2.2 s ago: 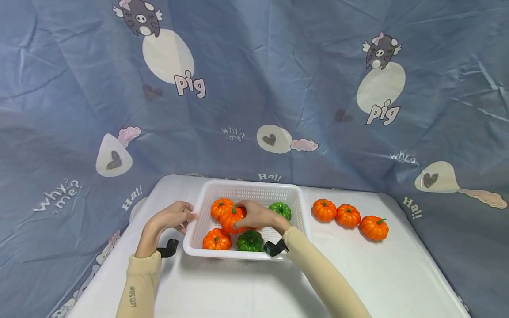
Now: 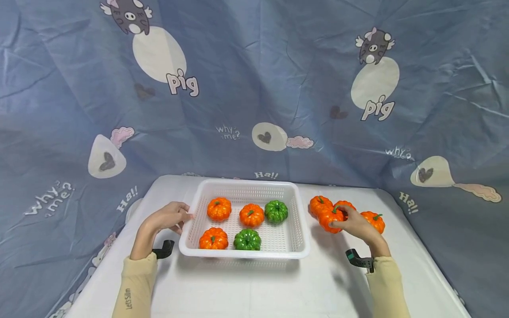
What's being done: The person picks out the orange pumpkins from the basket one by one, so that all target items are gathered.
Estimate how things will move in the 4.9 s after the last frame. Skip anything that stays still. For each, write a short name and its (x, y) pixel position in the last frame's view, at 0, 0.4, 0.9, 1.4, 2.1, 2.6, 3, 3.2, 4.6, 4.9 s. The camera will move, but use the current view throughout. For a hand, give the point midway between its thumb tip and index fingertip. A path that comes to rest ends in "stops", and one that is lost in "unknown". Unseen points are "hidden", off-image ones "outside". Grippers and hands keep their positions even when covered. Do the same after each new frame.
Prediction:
right hand: (327, 215) (326, 222) (326, 225) (328, 219) (320, 209) (309, 211) (288, 215) (279, 210) (246, 212) (245, 215)

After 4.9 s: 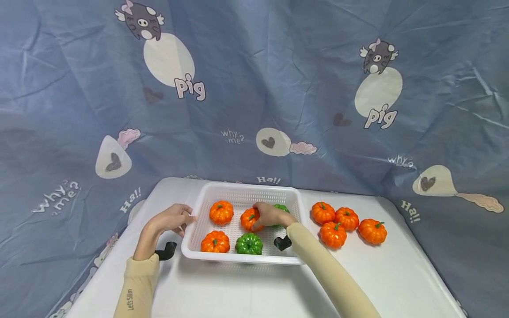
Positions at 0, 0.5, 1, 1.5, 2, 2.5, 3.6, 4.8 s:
orange toy pumpkin: (252, 220) (253, 219) (256, 217) (261, 217) (277, 226) (307, 229) (359, 238) (358, 244)
right hand: (247, 219) (248, 217) (250, 215) (257, 215) (272, 224) (304, 227) (354, 235) (352, 239)

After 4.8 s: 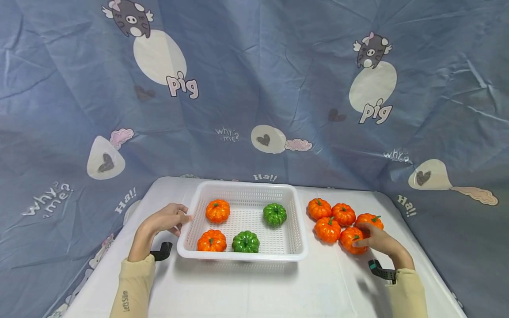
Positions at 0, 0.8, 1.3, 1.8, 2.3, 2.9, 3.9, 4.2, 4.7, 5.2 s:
orange toy pumpkin: (212, 241) (212, 241) (212, 241) (212, 241) (212, 241) (212, 241) (210, 243) (213, 240) (217, 233) (235, 223)
right hand: (349, 235) (342, 220) (321, 221) (291, 214) (245, 217) (216, 231) (208, 241) (209, 239) (215, 231) (233, 221)

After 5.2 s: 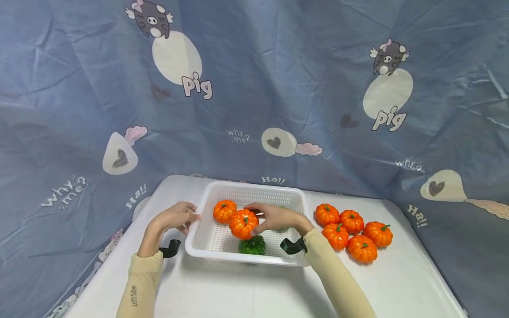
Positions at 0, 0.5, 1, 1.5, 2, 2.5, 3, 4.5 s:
orange toy pumpkin: (243, 224) (277, 222) (321, 233) (365, 237) (397, 247) (396, 255) stops
right hand: (241, 222) (276, 220) (321, 231) (363, 235) (396, 246) (395, 251) (395, 250) (361, 221)

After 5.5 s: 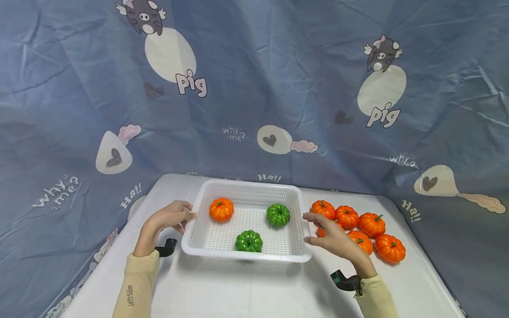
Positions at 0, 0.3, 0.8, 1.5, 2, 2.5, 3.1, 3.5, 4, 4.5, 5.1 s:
orange toy pumpkin: (221, 209) (221, 209) (221, 209) (221, 209) (221, 209) (221, 211) (220, 214) (221, 218) (229, 221) (253, 224) (309, 225)
right hand: (298, 227) (284, 229) (251, 212) (227, 204) (220, 206) (217, 212) (216, 212) (217, 215) (226, 217) (251, 220) (307, 222)

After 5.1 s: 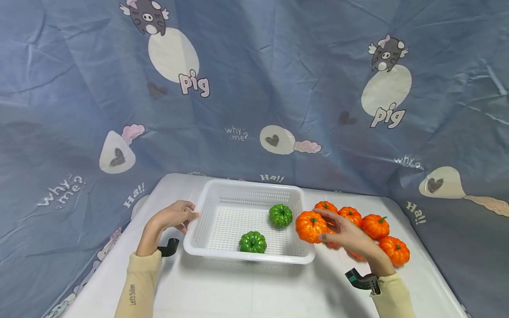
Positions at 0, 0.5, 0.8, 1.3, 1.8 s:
orange toy pumpkin: (311, 226) (335, 237) (339, 251) (341, 260) hidden
right hand: (310, 223) (335, 235) (339, 247) (340, 256) unknown

